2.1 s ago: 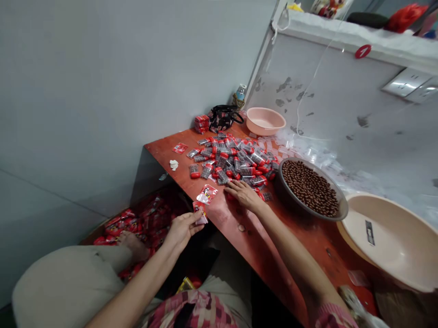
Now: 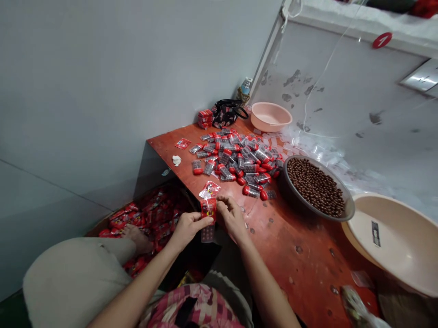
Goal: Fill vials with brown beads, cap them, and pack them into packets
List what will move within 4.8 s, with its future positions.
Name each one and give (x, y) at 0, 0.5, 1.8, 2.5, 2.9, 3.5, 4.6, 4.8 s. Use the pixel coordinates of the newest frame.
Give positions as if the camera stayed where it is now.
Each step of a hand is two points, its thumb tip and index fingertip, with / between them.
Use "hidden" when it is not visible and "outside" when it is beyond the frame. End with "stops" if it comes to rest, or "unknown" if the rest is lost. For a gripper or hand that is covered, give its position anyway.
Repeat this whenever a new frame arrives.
red printed packet: (209, 211) (197, 202) (202, 203) (172, 199) hidden hidden hidden hidden
red-capped vial of brown beads: (207, 230) (202, 218) (206, 218) (178, 203) hidden hidden hidden hidden
red printed packet: (210, 190) (210, 190) (210, 190) (210, 190) (210, 190) (215, 193) (198, 201) (197, 200)
red-capped vial of brown beads: (250, 190) (250, 190) (250, 190) (250, 190) (250, 190) (250, 190) (254, 189) (234, 206)
left hand: (212, 219)/(211, 225) (201, 206)/(205, 210) (206, 210)/(210, 211) (181, 209)/(185, 209) (209, 199)/(210, 189) (213, 201)/(212, 191) (197, 204)/(197, 204) (195, 202)/(195, 202)
right hand: (219, 205)/(217, 203) (212, 219)/(212, 213) (210, 227)/(212, 227) (200, 222)/(206, 216) (214, 219)/(213, 221) (220, 192)/(223, 186) (254, 192)/(252, 191) (238, 208)/(234, 208)

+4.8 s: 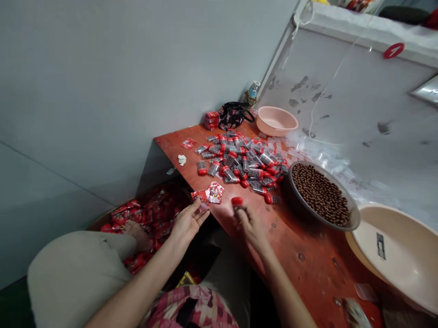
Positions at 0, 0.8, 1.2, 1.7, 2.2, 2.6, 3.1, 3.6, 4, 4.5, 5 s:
red printed packet: (201, 200) (205, 200) (213, 202) (211, 202) (209, 201) (208, 201) (205, 203) (194, 205) hidden hidden hidden
red-capped vial of brown beads: (238, 208) (217, 218) (217, 220) (216, 221) (213, 220) (212, 218) (208, 218) (198, 217) hidden hidden hidden
red printed packet: (215, 192) (215, 192) (215, 192) (215, 192) (215, 192) (215, 192) (215, 192) (215, 192) (215, 192) (215, 192) (219, 201)
left hand: (199, 202)/(198, 202) (208, 203)/(207, 204) (214, 206)/(214, 206) (216, 210)/(216, 213) (215, 209)/(217, 211) (213, 213)/(216, 217) (209, 212)/(212, 215) (200, 215)/(203, 218) (191, 207)/(187, 199) (216, 197)/(221, 192) (217, 205)/(218, 206)
right hand: (241, 210)/(237, 211) (220, 224)/(217, 221) (219, 223)/(216, 220) (218, 222)/(215, 222) (215, 222)/(213, 221) (218, 217)/(217, 222) (215, 219)/(214, 216) (202, 215)/(206, 218) (214, 218)/(212, 223) (227, 210)/(225, 212) (222, 200)/(224, 192)

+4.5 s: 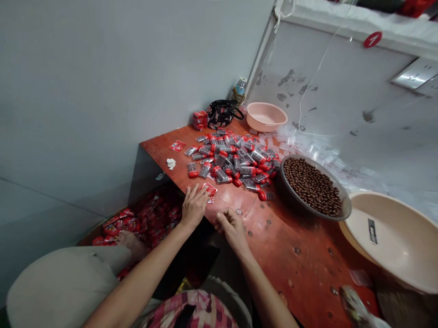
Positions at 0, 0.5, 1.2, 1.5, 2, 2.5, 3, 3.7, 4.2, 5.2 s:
red printed packet: (209, 192) (210, 204) (200, 206) (201, 206) (208, 208) (210, 207) (213, 227) (205, 220) (196, 205) (201, 206)
red-capped vial of brown beads: (266, 194) (266, 194) (243, 208) (214, 223) (214, 223) (214, 223) (210, 242) (206, 238) (202, 221) (205, 222)
left hand: (208, 199)/(213, 193) (208, 208)/(210, 209) (200, 206)/(199, 209) (202, 205)/(201, 207) (211, 214)/(212, 213) (213, 216)/(215, 220) (217, 232)/(214, 238) (209, 227)/(211, 228) (203, 210)/(206, 210) (200, 212)/(205, 216)
right hand: (219, 212)/(218, 214) (214, 202)/(216, 193) (248, 215)/(244, 217) (215, 234)/(213, 230) (215, 232)/(214, 229) (214, 228)/(213, 229) (215, 210)/(214, 210) (226, 200)/(225, 198) (209, 229)/(209, 225) (212, 226)/(212, 225)

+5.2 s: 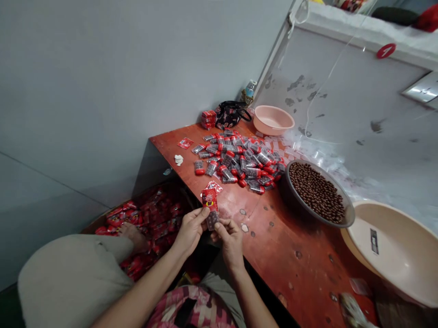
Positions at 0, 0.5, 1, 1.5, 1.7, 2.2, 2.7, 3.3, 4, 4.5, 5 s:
red printed packet: (210, 202) (209, 207) (197, 235) (197, 240) (159, 220) hidden hidden hidden hidden hidden hidden
red-capped vial of brown beads: (212, 219) (213, 224) (205, 254) (207, 255) (168, 221) hidden hidden hidden hidden hidden hidden
red printed packet: (213, 188) (213, 188) (213, 188) (213, 188) (213, 188) (213, 188) (215, 187) (213, 204) (204, 207) (195, 195) (205, 200)
red-capped vial of brown beads: hidden hidden hidden hidden hidden hidden hidden hidden (227, 173) (215, 215) (209, 221)
left hand: (208, 208)/(212, 213) (203, 215)/(209, 218) (199, 247)/(206, 247) (203, 251)/(207, 251) (178, 228)/(181, 224) (216, 193)/(219, 188) (215, 194)/(217, 186) (211, 203)/(213, 197) (203, 208)/(204, 212) (194, 199)/(192, 200) (205, 202)/(203, 203)
right hand: (218, 223)/(218, 222) (220, 230)/(220, 230) (213, 260)/(214, 255) (208, 250)/(213, 248) (212, 239)/(213, 236) (225, 218)/(224, 221) (226, 198)/(224, 200) (219, 198)/(220, 190) (224, 176)/(226, 173) (221, 218)/(217, 218) (215, 224)/(211, 223)

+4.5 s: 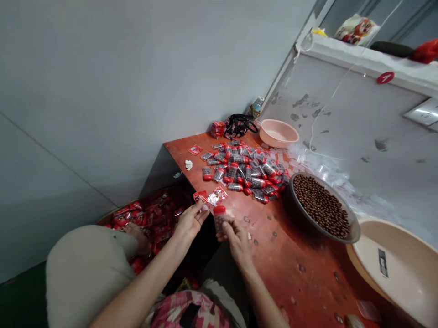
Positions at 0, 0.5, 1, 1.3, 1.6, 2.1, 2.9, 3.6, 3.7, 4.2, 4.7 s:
red printed packet: (201, 200) (211, 205) (215, 204) (215, 205) (213, 204) (215, 211) hidden hidden hidden hidden hidden
red printed packet: (217, 196) (217, 196) (217, 196) (217, 196) (217, 196) (217, 196) (217, 196) (224, 195) (224, 197) (205, 207) (203, 205)
left hand: (201, 203)/(199, 204) (212, 205)/(210, 207) (219, 212)/(219, 216) (220, 213)/(220, 217) (219, 211)/(220, 217) (219, 219)/(220, 224) (204, 211)/(204, 205) (219, 202)/(222, 197) (219, 203)/(222, 195) (207, 210)/(205, 213) (206, 208)/(205, 211)
right hand: (226, 222)/(222, 222) (220, 228)/(216, 226) (224, 227)/(219, 224) (225, 226)/(222, 222) (223, 226)/(221, 222) (224, 226)/(222, 222) (224, 224)/(224, 225) (230, 200)/(234, 193) (228, 197)/(231, 190) (217, 197)/(221, 191) (234, 181)/(242, 181)

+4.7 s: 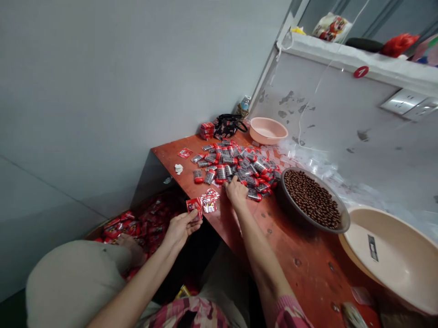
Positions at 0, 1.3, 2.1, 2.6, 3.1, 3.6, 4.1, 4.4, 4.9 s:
red printed packet: (194, 209) (199, 214) (206, 212) (210, 212) (211, 211) (211, 210) (218, 211) (219, 212) (222, 213)
red-capped vial of brown beads: (231, 183) (224, 220) (218, 229) (218, 228) (222, 226) (223, 227) stops
left hand: (197, 211)/(197, 215) (201, 214)/(201, 215) (204, 214)/(205, 213) (210, 213)/(210, 215) (209, 212)/(210, 213) (208, 212)/(209, 213) (214, 213)/(216, 218) (219, 218)/(219, 218) (222, 223)/(221, 229)
right hand: (226, 182)/(234, 180) (226, 220)/(223, 220) (220, 235)/(220, 228) (220, 234)/(219, 229) (224, 232)/(223, 226) (225, 233)/(224, 227) (223, 233)/(222, 228) stops

